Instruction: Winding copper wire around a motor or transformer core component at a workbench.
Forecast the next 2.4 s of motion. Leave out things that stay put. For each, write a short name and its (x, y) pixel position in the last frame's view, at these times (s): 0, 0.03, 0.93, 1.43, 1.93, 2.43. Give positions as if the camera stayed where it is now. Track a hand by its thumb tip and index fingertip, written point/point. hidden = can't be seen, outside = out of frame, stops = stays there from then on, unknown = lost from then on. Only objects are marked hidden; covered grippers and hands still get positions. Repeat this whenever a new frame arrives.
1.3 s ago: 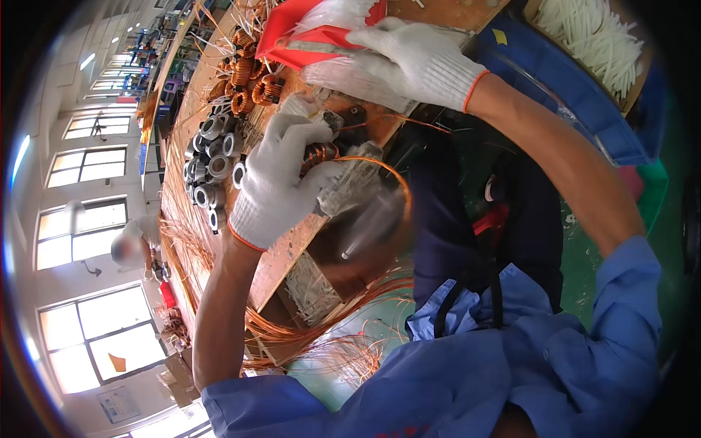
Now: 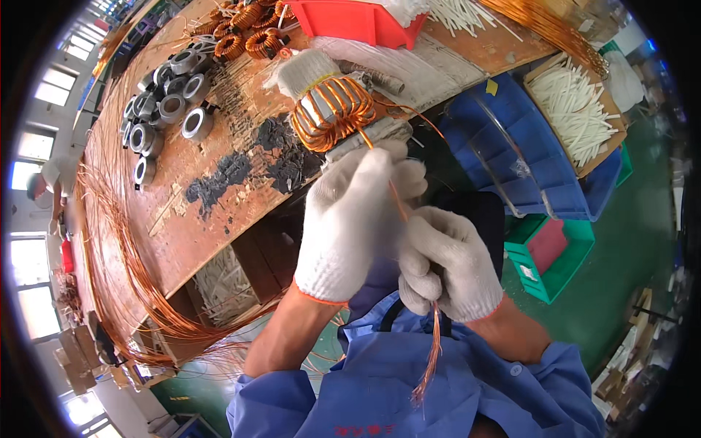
twisted copper wire bundle: (416, 243) (419, 241) (424, 252) (430, 244) (441, 247) (443, 239)
left hand: (379, 154)/(394, 156) (376, 152)/(393, 154) (385, 157)/(414, 159) (376, 164)/(413, 150) (406, 177)/(427, 169) (427, 233)/(457, 222)
right hand: (412, 221)/(402, 237) (414, 220)/(402, 241) (394, 210)/(387, 228) (425, 208)/(404, 237) (423, 223)/(413, 241) (463, 266)/(446, 291)

